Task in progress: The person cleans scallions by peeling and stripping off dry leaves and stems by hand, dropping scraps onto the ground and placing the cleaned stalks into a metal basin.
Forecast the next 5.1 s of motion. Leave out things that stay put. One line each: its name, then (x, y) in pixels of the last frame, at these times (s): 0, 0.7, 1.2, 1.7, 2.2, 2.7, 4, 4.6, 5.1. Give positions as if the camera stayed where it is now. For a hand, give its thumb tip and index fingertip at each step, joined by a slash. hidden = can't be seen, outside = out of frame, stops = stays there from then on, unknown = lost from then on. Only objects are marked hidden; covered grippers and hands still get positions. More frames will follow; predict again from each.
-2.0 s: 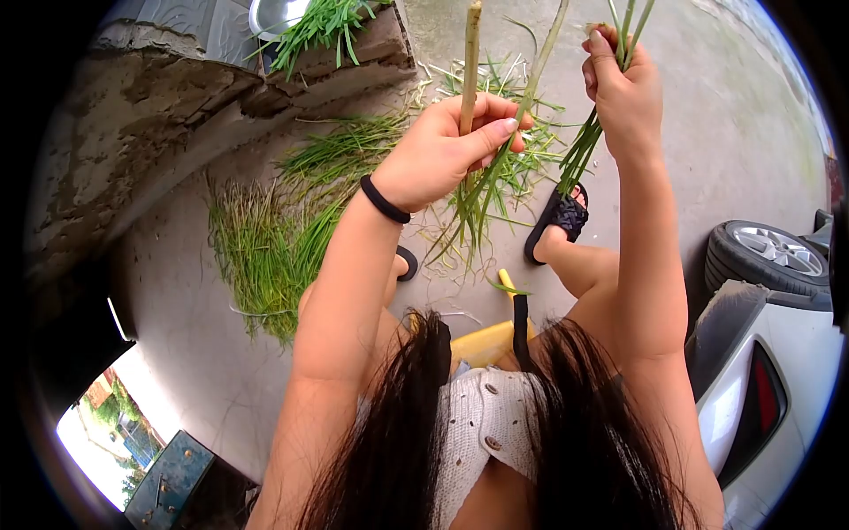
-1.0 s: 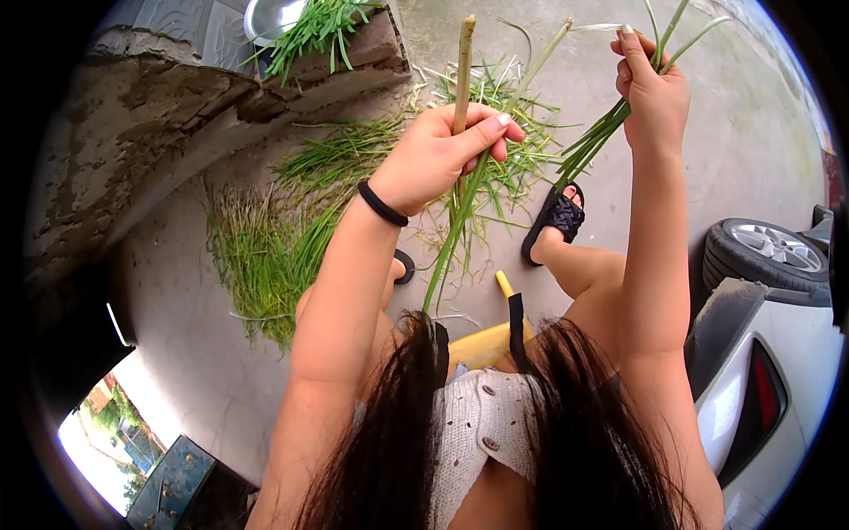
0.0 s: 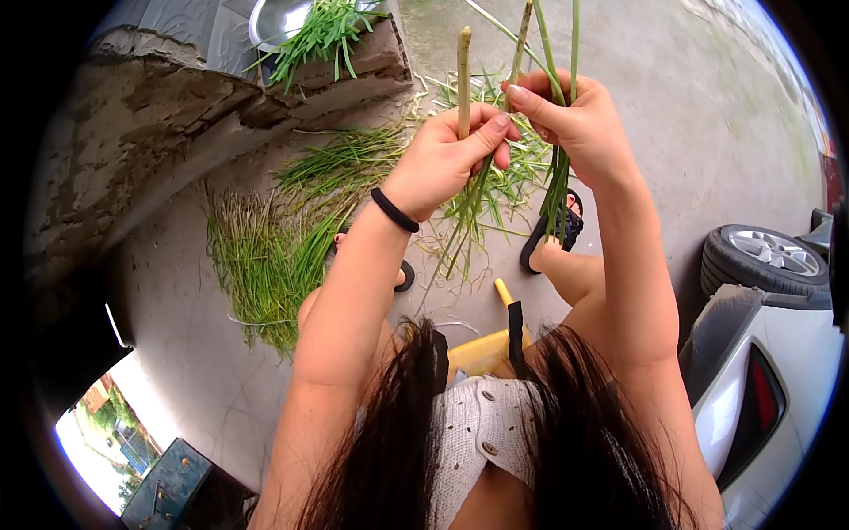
bunch of peeled scallions: (562, 119) (653, 116) (581, 121) (572, 126) (549, 134) (558, 126) (530, 151) (509, 142) (529, 125)
slender green scallion: (504, 117) (510, 145) (518, 132) (498, 126) (486, 105) (493, 100) (487, 105) hidden hidden
thick scallion with a dry tan sheath: (464, 135) (469, 151) (474, 146) (448, 137) (428, 127) (435, 122) (432, 130) (431, 128) (464, 113)
left hand: (506, 118)/(516, 140) (515, 141)/(519, 166) (519, 135)/(530, 147) (499, 124)/(505, 120) (474, 101)/(477, 94) (481, 109)/(481, 111) (469, 97)/(477, 91) (412, 88)/(438, 66) (460, 101)/(465, 86)
right hand: (512, 91)/(512, 94) (664, 54)/(662, 60) (537, 74)/(537, 80) (536, 62)/(531, 72) (497, 118)/(500, 115) (505, 105)/(509, 107) (469, 131)/(474, 138) (450, 142)/(455, 135) (468, 117)/(479, 104)

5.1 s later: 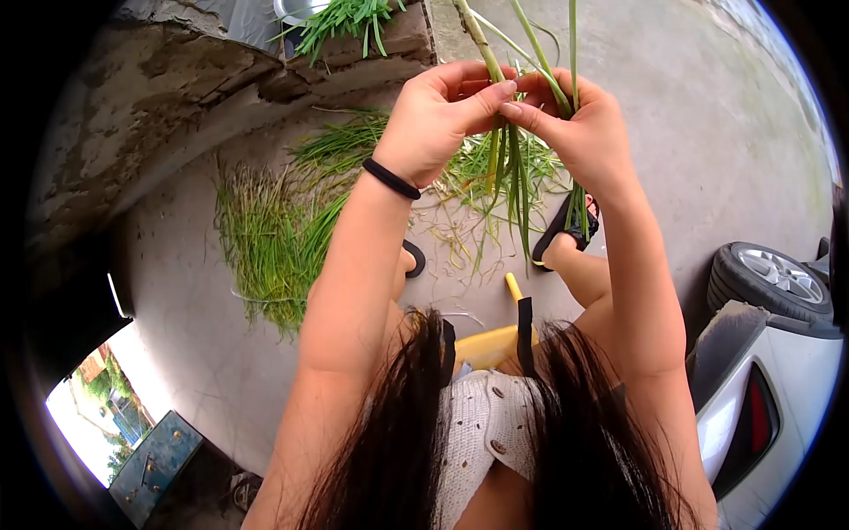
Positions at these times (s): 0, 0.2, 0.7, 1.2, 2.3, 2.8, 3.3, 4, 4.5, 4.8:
bunch of peeled scallions: (570, 119) (578, 121) (577, 128) (578, 127) (640, 108) (585, 114) (598, 117) (699, 129) (592, 124) (562, 143)
thick scallion with a dry tan sheath: (505, 99) (507, 97) (517, 98) (519, 96) (602, 70) (535, 94) (540, 114) (518, 104) (494, 96) (462, 83)
left hand: (504, 86)/(508, 73) (504, 86)/(506, 80) (510, 82)/(512, 90) (488, 60)/(497, 63) (480, 63)/(470, 54) (523, 77)/(536, 76) (546, 110)/(554, 111) (523, 96)/(540, 109) (486, 69)/(509, 64) (437, 52)/(456, 52)
right hand: (510, 104)/(520, 93) (521, 103)/(526, 101) (527, 107)/(526, 105) (532, 102)/(526, 107) (599, 70)/(600, 80) (528, 106)/(543, 101) (548, 84)/(553, 87) (724, 75)/(718, 75) (553, 70)/(541, 87) (517, 92)/(517, 112)

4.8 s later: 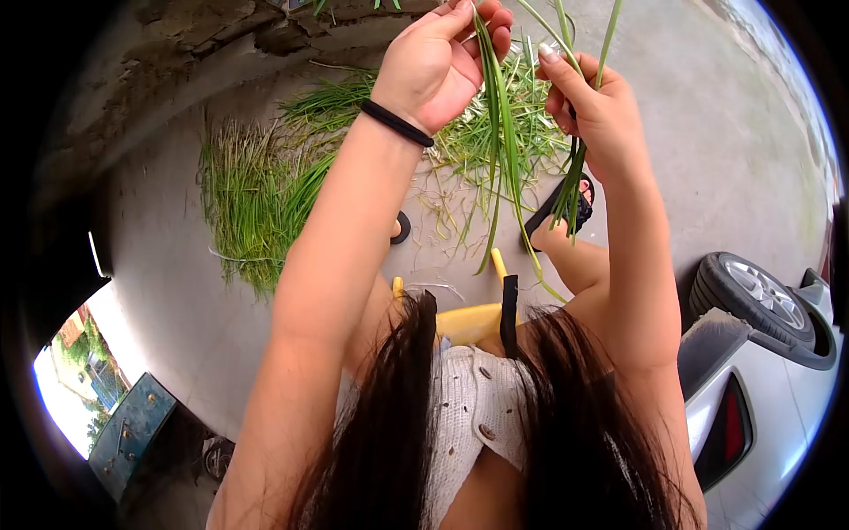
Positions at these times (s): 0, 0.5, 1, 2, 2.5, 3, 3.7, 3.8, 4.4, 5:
bunch of peeled scallions: (585, 119) (563, 114) (554, 124) (577, 124) (555, 145) (578, 125) (607, 100) (598, 106) (569, 87) outside
thick scallion with a dry tan sheath: (484, 40) (446, 38) (444, 34) (428, 34) (492, 94) (494, 73) (495, 45) (517, 62) (561, 62) hidden
left hand: (463, 4)/(483, 7) outside outside outside outside unknown
right hand: (545, 57)/(541, 79) (507, 83)/(514, 79) (513, 87)/(489, 75) (552, 57)/(528, 68) (505, 106)/(478, 105) unknown

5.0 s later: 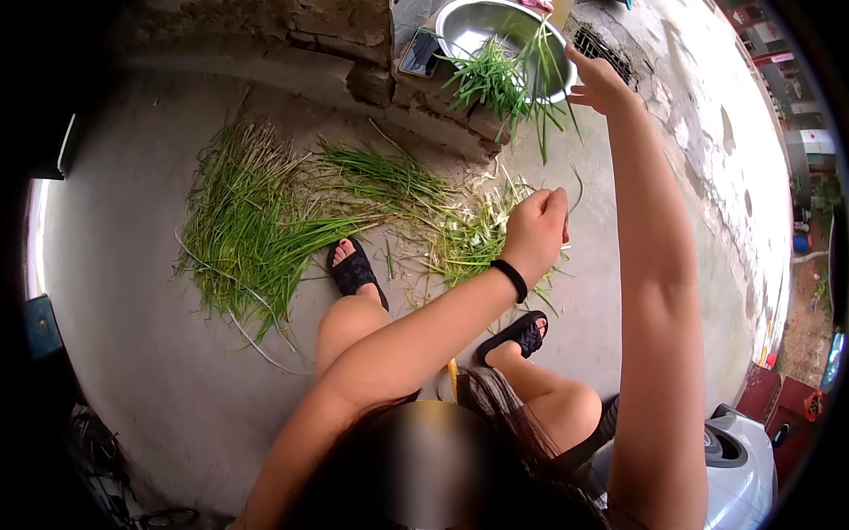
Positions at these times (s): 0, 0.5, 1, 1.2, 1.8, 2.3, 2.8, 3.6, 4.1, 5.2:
bunch of peeled scallions: (541, 73) (513, 88) hidden hidden hidden hidden hidden hidden hidden hidden
scallion with long green leaves: hidden hidden hidden (436, 184) (466, 189) (604, 268) (599, 254) (596, 277) (603, 280) (606, 287)
left hand: (564, 192)/(563, 221) (539, 296)/(525, 288) (441, 228)/(432, 219) (451, 185)/(435, 173) (471, 185)/(471, 179) (566, 308)/(577, 310) (601, 250)/(595, 239) (601, 281)/(600, 274) (604, 281)/(605, 277) (617, 283)/(613, 302)
right hand: (563, 50)/(567, 71) (582, 238)/(575, 233) (614, 283)/(622, 268) (590, 304)/(602, 277) (584, 284)/(591, 267) (628, 256)/(617, 237) (598, 262)/(601, 255) (646, 267)/(641, 265) (641, 269)/(633, 268) (665, 269)/(658, 266)

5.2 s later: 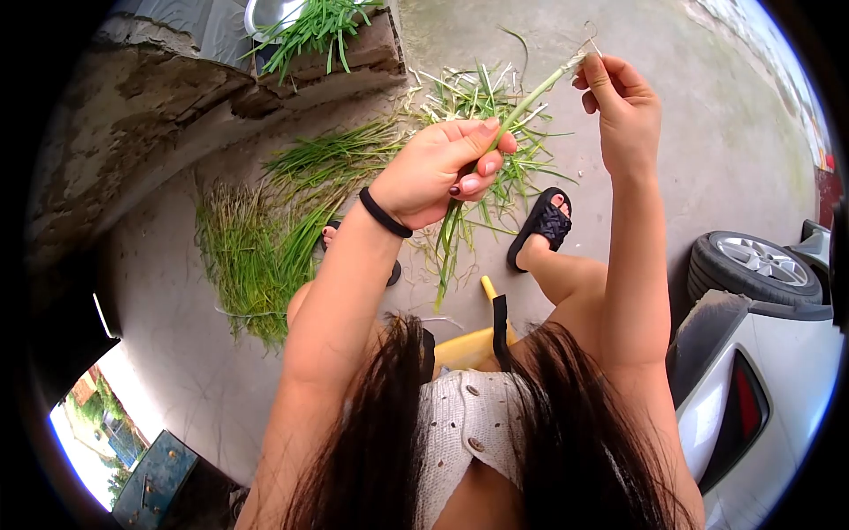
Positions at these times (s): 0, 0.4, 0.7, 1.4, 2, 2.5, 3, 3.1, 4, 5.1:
scallion with long green leaves: (496, 135) (495, 139) (462, 137) (439, 121) (436, 106) (447, 113) (446, 119) (448, 119) (441, 115) (441, 115)
left hand: (494, 120)/(512, 150) (491, 127)/(509, 155) (469, 108)/(502, 126) (418, 74)/(447, 66) (438, 89)/(458, 87) (447, 89)/(462, 95) (443, 90)/(467, 109) (443, 90)/(468, 111) (439, 87)/(458, 105) (434, 84)/(460, 101)
right hand: (587, 58)/(580, 62) (611, 70)/(613, 85) (556, 93)/(569, 102) (460, 167)/(465, 159) (506, 99)/(509, 102) (488, 127)/(487, 113) (487, 132)/(483, 118) (485, 136)/(483, 120) (496, 133)/(493, 123) (528, 107)/(522, 102)

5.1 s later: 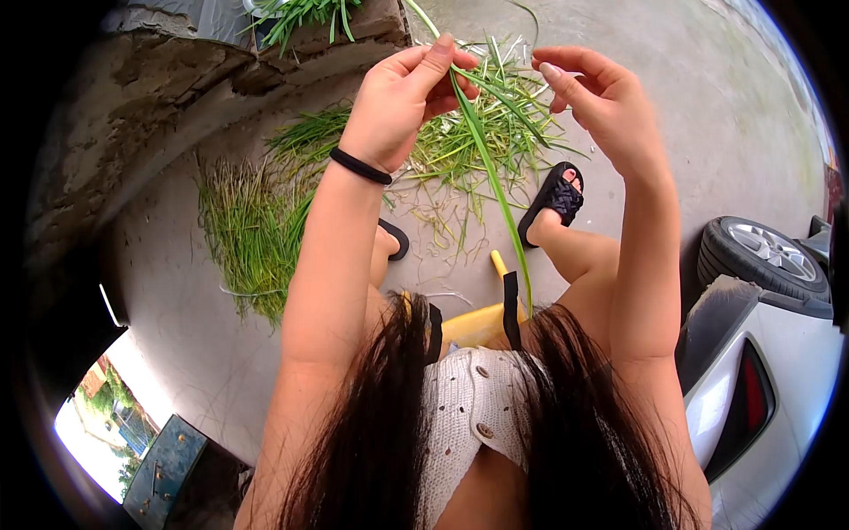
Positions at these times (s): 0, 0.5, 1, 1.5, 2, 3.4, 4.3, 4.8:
scallion with long green leaves: (454, 77) (463, 88) (439, 65) (446, 79) (431, 88) hidden hidden hidden
handful of unpeeled scallions: (300, 215) (300, 215) (300, 215) (300, 215) (300, 215) (300, 215) (303, 186) (325, 120)
left hand: (446, 43)/(474, 63) (463, 55)/(485, 78) (418, 29)/(450, 46) (415, 28)/(440, 48) (372, 14)/(396, 30) (238, 5)/(226, 10) (317, 186)/(312, 176) (345, 154)/(338, 110)
right hand: (547, 71)/(540, 66) (559, 55)/(554, 50) (512, 113)/(506, 112) (518, 82)/(499, 72) (478, 125)/(452, 140) (501, 102)/(502, 76) (460, 140)/(454, 107) (479, 155)/(473, 117)

